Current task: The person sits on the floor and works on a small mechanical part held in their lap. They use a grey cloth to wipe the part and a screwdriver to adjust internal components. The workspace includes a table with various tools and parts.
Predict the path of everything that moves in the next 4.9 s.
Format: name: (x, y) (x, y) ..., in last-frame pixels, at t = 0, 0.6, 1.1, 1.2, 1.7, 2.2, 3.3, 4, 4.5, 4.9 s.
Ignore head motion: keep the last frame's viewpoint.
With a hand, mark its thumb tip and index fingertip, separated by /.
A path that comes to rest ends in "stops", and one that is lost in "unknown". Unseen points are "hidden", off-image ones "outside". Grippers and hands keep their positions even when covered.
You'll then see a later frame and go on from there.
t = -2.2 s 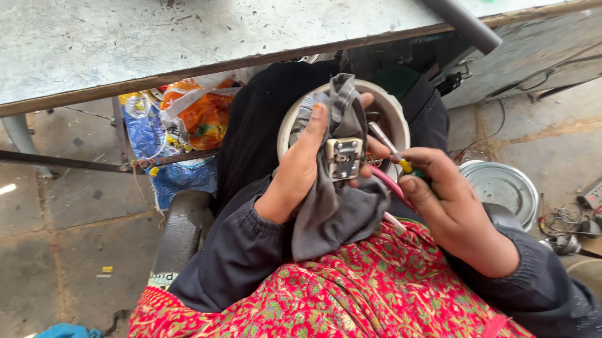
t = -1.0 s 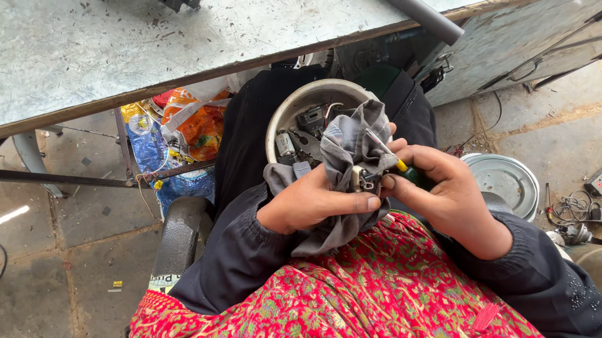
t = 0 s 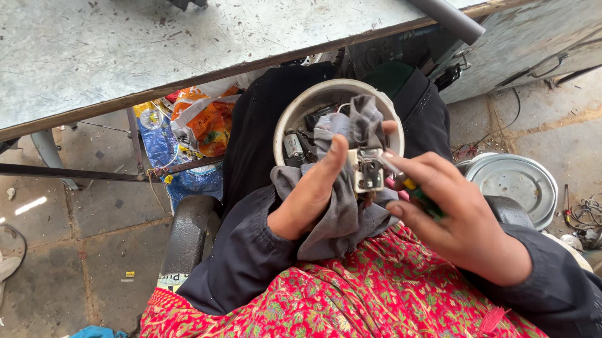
small cream and metal mechanical part: (368, 171) (329, 163) (333, 148) (335, 144) (347, 135) (337, 130) (312, 141) (314, 140) (298, 137) (314, 142)
grey cloth: (340, 202) (324, 206) (322, 200) (324, 199) (335, 191) (325, 188) (318, 193) (318, 189) (311, 186) (317, 193)
green screwdriver with yellow collar: (410, 184) (381, 193) (387, 181) (388, 178) (408, 162) (366, 169) (371, 173) stops
left hand: (336, 134)/(381, 131) (294, 124)/(351, 123) (302, 126)/(334, 107) (308, 130)/(330, 107) (351, 150)/(355, 119) (321, 131)/(335, 98) (286, 119)/(321, 113) (288, 116)/(325, 115) (261, 113)/(314, 112) (280, 115)/(329, 117)
right hand: (396, 206)/(391, 158) (412, 227)/(377, 185) (410, 207)/(385, 172) (411, 203)/(387, 167) (409, 182)/(403, 140) (381, 187)/(362, 157) (513, 33)/(508, 25) outside outside outside

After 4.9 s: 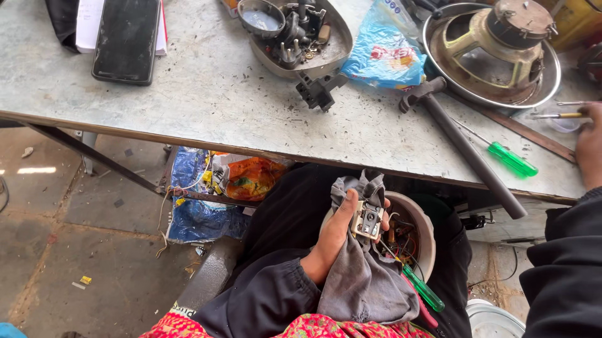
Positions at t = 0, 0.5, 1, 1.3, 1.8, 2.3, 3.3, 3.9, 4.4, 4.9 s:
small cream and metal mechanical part: (368, 221) (361, 214) (367, 216) (394, 245) (405, 285) (404, 286) (407, 291) (371, 235) (369, 227) (380, 256)
grey cloth: (357, 268) (360, 259) (368, 271) (381, 242) (402, 263) (402, 266) (401, 264) (367, 280) (365, 273) (369, 289)
green screwdriver with yellow collar: (407, 270) (407, 270) (416, 267) (478, 257) (463, 312) (480, 310) (495, 314) (460, 298) (418, 274) (435, 305)
left hand: (348, 190)/(385, 203) (343, 187)/(380, 194) (386, 227)/(384, 199) (419, 271)/(423, 245) (423, 314)/(444, 258) (418, 314)/(442, 266) (425, 313)/(442, 265) (344, 192)/(385, 211) (353, 189)/(379, 204) (376, 221)/(397, 227)
right hand: (588, 119)/(581, 105) (421, 248)/(418, 234) (411, 260)/(413, 252) (488, 255)/(479, 246) outside (547, 327)/(534, 304) (511, 312)/(509, 287) (458, 309)/(454, 281) (433, 307)/(421, 267) (456, 334)/(438, 288)

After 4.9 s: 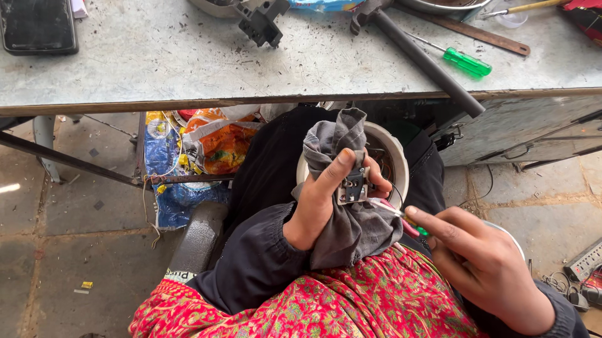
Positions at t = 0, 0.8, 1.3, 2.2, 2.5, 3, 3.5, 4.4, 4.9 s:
small cream and metal mechanical part: (353, 186) hidden hidden (326, 160) (336, 168) (352, 183) (338, 173) (358, 203) (373, 178)
grey cloth: (346, 218) (349, 177) (352, 183) (336, 203) (335, 206) (346, 209) (341, 213) (346, 229) (345, 175)
green screwdriver with yellow collar: (409, 220) (401, 224) (381, 216) (346, 196) (356, 199) (368, 199) (381, 198) (380, 227) (401, 204)
left hand: (342, 152)/(366, 157) (372, 176)/(377, 158) (370, 164)/(376, 155) (313, 134)/(325, 149) (340, 146)/(347, 150) (360, 159)/(375, 162) (329, 130)/(349, 149) (364, 164)/(372, 188) (386, 200)/(384, 152)
right hand: (433, 246)/(411, 207) (433, 258)/(404, 216) (404, 251)/(379, 207) (361, 229)/(348, 193) (372, 231)/(359, 191) (387, 238)/(369, 193) (397, 236)/(383, 195) (388, 234)/(374, 212) (397, 213)/(402, 190)

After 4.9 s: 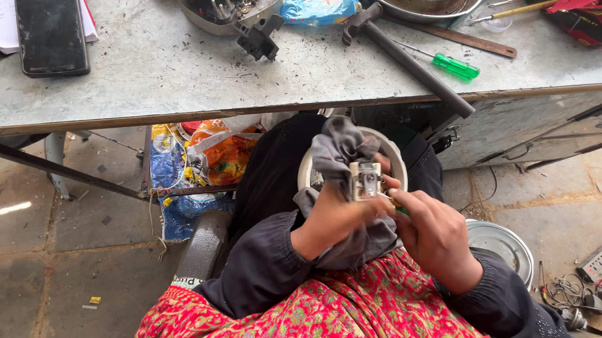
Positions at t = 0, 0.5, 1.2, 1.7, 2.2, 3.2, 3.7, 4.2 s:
small cream and metal mechanical part: (367, 180) (372, 199) (366, 190) (360, 186) (355, 183) (371, 195) (374, 194) (377, 191)
grey cloth: (340, 178) (353, 186) (342, 184) (335, 183) (350, 220) (349, 229) stops
green screwdriver with yellow collar: (397, 206) (397, 219) (394, 220) (379, 213) (380, 214) (399, 214) (397, 223) (401, 217)
left hand: (380, 200)/(378, 156) (400, 213)/(393, 179) (396, 203)/(377, 172) (373, 188)/(364, 163) (337, 157)/(350, 162) (366, 166)/(392, 182) (382, 198)/(393, 189) (386, 200)/(392, 180)
right hand: (394, 215)/(397, 192) (399, 229)/(392, 217) (398, 233)/(394, 204) (403, 244)/(381, 203) (391, 238)/(380, 206) (406, 229)/(397, 206) (409, 230)/(398, 214) (401, 227)/(398, 205)

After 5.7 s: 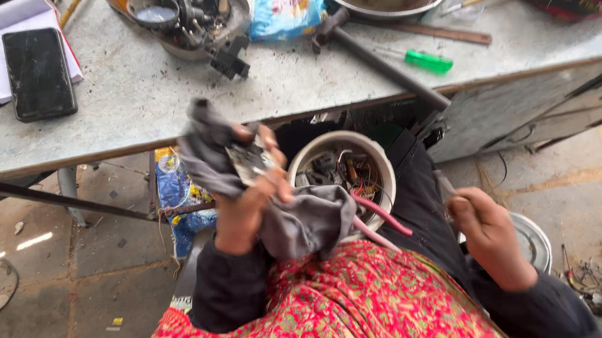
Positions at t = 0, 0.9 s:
small cream and metal mechanical part: (250, 161) (337, 178)
grey cloth: (277, 208) (336, 221)
green screwdriver with yellow collar: (451, 199) (379, 224)
left hand: (294, 180)/(287, 142) (317, 156)/(331, 152)
right hand: (446, 206)/(440, 204) (382, 239)/(366, 206)

